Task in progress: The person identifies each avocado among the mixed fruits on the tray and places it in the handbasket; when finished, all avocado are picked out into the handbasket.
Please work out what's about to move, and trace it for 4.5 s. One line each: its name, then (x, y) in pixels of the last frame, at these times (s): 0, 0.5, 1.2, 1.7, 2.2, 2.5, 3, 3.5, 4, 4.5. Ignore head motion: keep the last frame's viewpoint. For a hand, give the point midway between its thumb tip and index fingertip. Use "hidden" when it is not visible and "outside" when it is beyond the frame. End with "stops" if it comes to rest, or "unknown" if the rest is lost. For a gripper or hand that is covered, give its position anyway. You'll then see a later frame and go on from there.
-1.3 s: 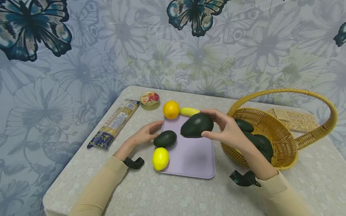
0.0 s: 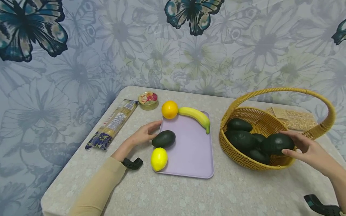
dark green avocado: (278, 144) (277, 150) stops
dark green avocado: (164, 139) (164, 139) (164, 139) (164, 139) (164, 139) (164, 139) (164, 139) (167, 131) (180, 122) (213, 136)
right hand: (276, 140) (275, 142) (261, 132) (186, 127) (164, 129) (161, 133) (160, 137) (163, 129) (177, 120) (210, 135)

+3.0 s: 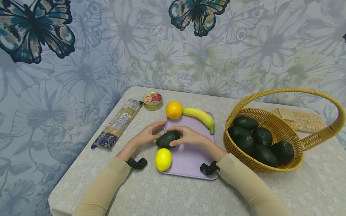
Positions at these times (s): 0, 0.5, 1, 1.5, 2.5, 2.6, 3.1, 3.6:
dark green avocado: (168, 140) (171, 131) (184, 123) (217, 137) (271, 128) (269, 129) (267, 133) (266, 134)
right hand: (164, 137) (167, 129) (181, 121) (214, 136) (269, 126) (267, 127) (265, 129) (263, 131)

